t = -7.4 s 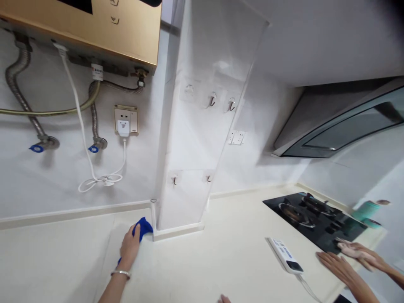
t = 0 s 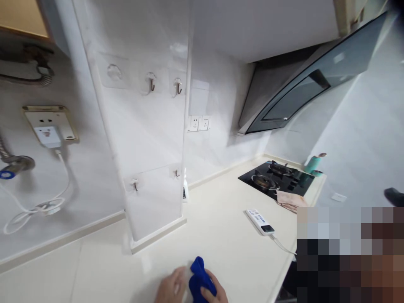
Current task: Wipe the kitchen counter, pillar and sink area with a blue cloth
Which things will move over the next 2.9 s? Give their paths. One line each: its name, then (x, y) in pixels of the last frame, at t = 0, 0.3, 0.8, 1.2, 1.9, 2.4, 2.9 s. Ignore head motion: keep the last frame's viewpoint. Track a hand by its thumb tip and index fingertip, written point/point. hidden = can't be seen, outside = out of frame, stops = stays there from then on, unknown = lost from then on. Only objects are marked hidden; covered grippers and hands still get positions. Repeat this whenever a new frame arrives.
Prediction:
blue cloth: (201, 280) (202, 247) (180, 227) (160, 248) (183, 252) (190, 243) (158, 266)
left hand: (183, 279)/(184, 271) (135, 256)/(119, 249) (145, 257)/(129, 243) (145, 258)/(131, 244) (140, 259)/(130, 242) (141, 260)/(131, 243) (139, 255)/(131, 243)
right hand: (202, 286)/(201, 270) (202, 236)/(205, 227) (179, 225)/(185, 216) (155, 257)/(155, 235) (186, 240)/(184, 230) (187, 238)/(192, 226) (147, 273)/(151, 248)

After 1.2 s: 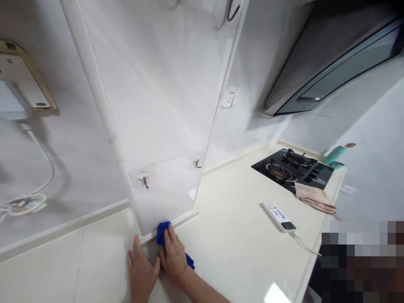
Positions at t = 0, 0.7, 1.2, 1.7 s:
blue cloth: (170, 242) (199, 254) (202, 237) (169, 264)
right hand: (165, 252)/(164, 228) (204, 241)/(199, 226) (200, 232)/(204, 218) (157, 273)/(161, 243)

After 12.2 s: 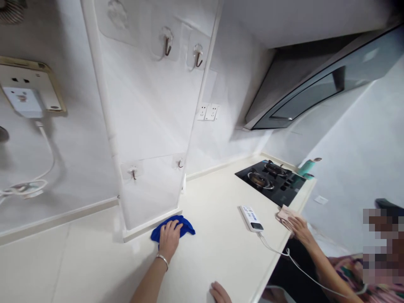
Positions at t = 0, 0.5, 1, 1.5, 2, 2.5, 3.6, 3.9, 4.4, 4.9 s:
blue cloth: (172, 229) (158, 239) (170, 279) (173, 261) (181, 230) (148, 274) (146, 264) (170, 258) (177, 226) (145, 242)
left hand: (178, 231)/(184, 225) (164, 241)/(166, 229) (158, 263)/(161, 253) (117, 259)/(108, 249) (120, 257)/(109, 247) (119, 258)/(109, 248) (119, 259)/(110, 248) (117, 259)/(109, 249) (118, 260)/(110, 249) (118, 260)/(116, 246)

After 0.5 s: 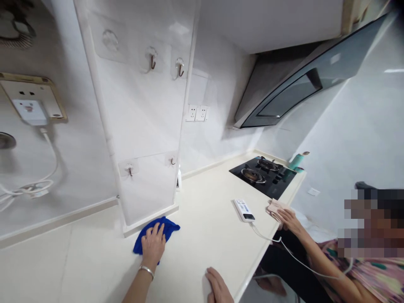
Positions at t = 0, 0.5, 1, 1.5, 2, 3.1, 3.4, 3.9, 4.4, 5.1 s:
blue cloth: (155, 235) (167, 269) (170, 255) (177, 226) (147, 266) (144, 258) (167, 251) (173, 222) (143, 239) (150, 205)
left hand: (161, 236)/(163, 225) (155, 254)/(158, 246) (118, 254)/(108, 246) (120, 252)/(110, 244) (119, 253)/(110, 245) (119, 255)/(110, 245) (118, 255)/(110, 246) (118, 256)/(110, 246) (118, 256)/(116, 243) (116, 258)/(115, 244)

